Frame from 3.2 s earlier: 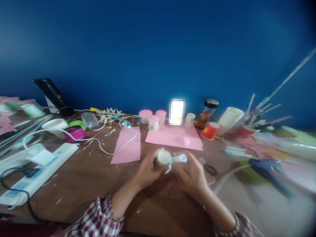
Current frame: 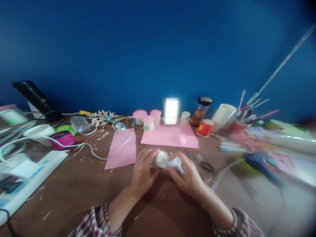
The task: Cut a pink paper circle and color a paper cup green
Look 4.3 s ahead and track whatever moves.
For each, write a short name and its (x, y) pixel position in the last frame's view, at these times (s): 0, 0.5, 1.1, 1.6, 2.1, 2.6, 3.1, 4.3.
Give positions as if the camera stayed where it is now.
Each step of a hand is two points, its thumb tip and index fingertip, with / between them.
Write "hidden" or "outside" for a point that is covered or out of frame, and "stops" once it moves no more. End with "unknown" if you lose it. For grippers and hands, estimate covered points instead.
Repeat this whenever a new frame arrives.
white paper cup: (161, 160) (159, 158) (155, 156) (157, 158) (157, 159) (159, 161) (157, 160) (154, 165)
pink paper cone: (180, 139) (180, 139) (180, 142) (180, 144) (178, 147) (171, 147) (158, 155) (151, 157)
small glue bottle: (174, 163) (193, 141) (204, 139) stops
left hand: (160, 164)/(161, 152) (161, 163)/(156, 148) (159, 161)/(153, 147) (159, 160)/(154, 146) (160, 161)/(154, 147) (162, 164)/(158, 149) (161, 166)/(153, 145) (153, 167)/(154, 145)
right hand: (171, 166)/(170, 162) (191, 141)/(190, 137) (181, 145)/(179, 139) (180, 143)/(181, 141) (179, 148)/(180, 143) (170, 143)/(170, 138) (161, 149)/(160, 153) (154, 165)/(155, 147)

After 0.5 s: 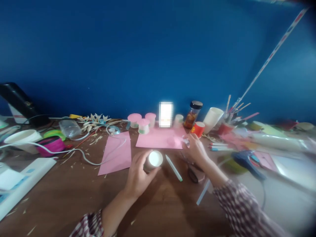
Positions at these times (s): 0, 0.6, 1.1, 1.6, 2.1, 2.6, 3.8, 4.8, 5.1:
white paper cup: (154, 161) (151, 159) (152, 161) (152, 161) (154, 163) (153, 163) (149, 168) (153, 167) (154, 167)
pink paper cone: (177, 142) (175, 144) (174, 145) (172, 148) (165, 149) (153, 157) (146, 159) (148, 162) (150, 162)
small glue bottle: (187, 142) (197, 140) stops
left hand: (156, 165)/(151, 151) (155, 163)/(148, 150) (154, 162)/(149, 149) (155, 163)/(149, 150) (157, 167)/(153, 152) (157, 168)/(148, 147) (149, 170)/(149, 148) (151, 172)/(149, 150) (153, 170)/(151, 150)
right hand: (185, 142)/(184, 139) (175, 147)/(173, 142) (175, 145)/(175, 143) (174, 150)/(174, 145) (165, 145)/(165, 141) (157, 151)/(156, 155) (149, 168)/(150, 150) (148, 169)/(150, 147) (152, 171)/(155, 144)

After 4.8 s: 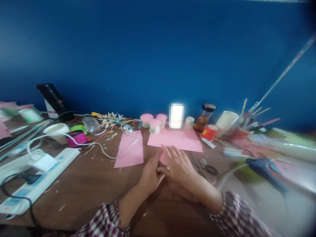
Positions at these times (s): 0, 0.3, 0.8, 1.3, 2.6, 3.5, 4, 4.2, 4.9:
white paper cup: (165, 165) (166, 165) (165, 165) (167, 165) (169, 166) (169, 166) (174, 167) stops
pink paper cone: (164, 157) (166, 156) (165, 157) (166, 155) (167, 155) (167, 156) (171, 159) (166, 156) (165, 145)
left hand: (162, 170)/(161, 149) (165, 168)/(163, 149) (167, 170)/(158, 147) (166, 169)/(170, 157) (162, 165)/(169, 159) (164, 162)/(164, 152) (166, 163)/(167, 154) (163, 158)/(165, 153) (164, 146)/(163, 147)
right hand: (160, 166)/(162, 146) (165, 168)/(167, 143) (174, 168)/(168, 155) (176, 167)/(168, 155) (178, 169)/(170, 161) (179, 167)/(175, 154) (172, 173)/(177, 149) (174, 175)/(178, 150) (173, 178)/(176, 152)

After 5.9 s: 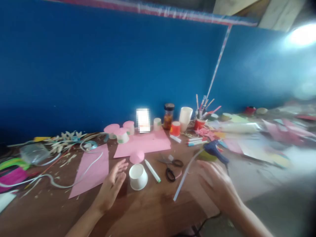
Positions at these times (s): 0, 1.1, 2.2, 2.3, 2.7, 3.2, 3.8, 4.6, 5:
white paper cup: (138, 177) (148, 170) (149, 171) (149, 170) (149, 172) (150, 170) stops
blue hot glue gun: (214, 149) (237, 144) (182, 169) (181, 171) (177, 181) (184, 178) (184, 177) (188, 167) (188, 167)
left hand: (124, 171)/(125, 159) (149, 176)/(145, 160) (150, 177)/(150, 164) (151, 177)/(150, 163) (153, 180)/(151, 163) (152, 178)/(149, 164) (151, 177)/(147, 162) (150, 177)/(147, 160) (152, 178)/(148, 163)
right hand: (201, 174)/(197, 164) (243, 153)/(239, 149) (188, 177)/(186, 179) (188, 179)/(185, 173) (187, 187)/(182, 178) (194, 185)/(189, 178) (194, 185)/(190, 181) (196, 172)/(193, 180) (196, 172)/(194, 181)

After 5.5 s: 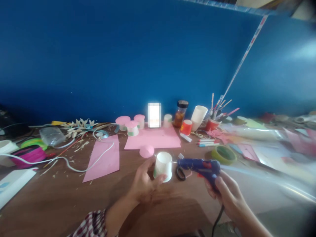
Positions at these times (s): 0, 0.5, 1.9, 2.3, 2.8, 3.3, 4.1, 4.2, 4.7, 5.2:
white paper cup: (163, 167) (163, 167) (163, 167) (163, 167) (163, 166) (163, 167) (149, 153) (145, 150) (129, 144) (130, 145)
blue hot glue gun: (203, 168) (199, 168) (200, 168) (199, 168) (199, 169) (201, 168) (228, 149) (227, 149) (224, 153) (224, 153)
left hand: (166, 174)/(162, 160) (166, 175)/(162, 161) (165, 174)/(163, 161) (165, 174)/(163, 161) (165, 173)/(162, 160) (166, 173)/(162, 160) (151, 158)/(146, 148) (147, 156)/(142, 146) (133, 149)/(124, 139) (134, 150)/(125, 141)
right hand: (214, 175)/(208, 182) (210, 176)/(204, 180) (210, 177)/(207, 189) (209, 178)/(204, 186) (209, 179)/(206, 187) (211, 177)/(206, 183) (235, 157)/(234, 150) (234, 159)/(233, 152) (170, 150)/(168, 145) (148, 158)/(149, 148)

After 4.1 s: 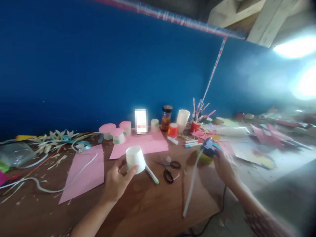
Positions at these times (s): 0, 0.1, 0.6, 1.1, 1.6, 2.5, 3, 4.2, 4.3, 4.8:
white paper cup: (135, 160) (131, 158) (114, 153) (115, 154) (122, 158) (128, 167) (129, 170) stops
pink paper cone: (134, 159) (134, 159) (134, 159) (135, 160) (138, 149) (128, 157) (128, 159) stops
left hand: (137, 165)/(132, 155) (133, 164)/(128, 154) (119, 158)/(108, 149) (119, 159)/(109, 151) (125, 162)/(117, 153) (132, 167)/(119, 151) (132, 171)/(123, 151) (124, 164)/(119, 153) stops
right hand: (215, 155)/(214, 148) (214, 156)/(214, 150) (157, 155)/(155, 150) (136, 166)/(137, 155) (136, 146)/(139, 145) (129, 153)/(129, 151) (130, 158)/(128, 154) (129, 163)/(130, 151) stops

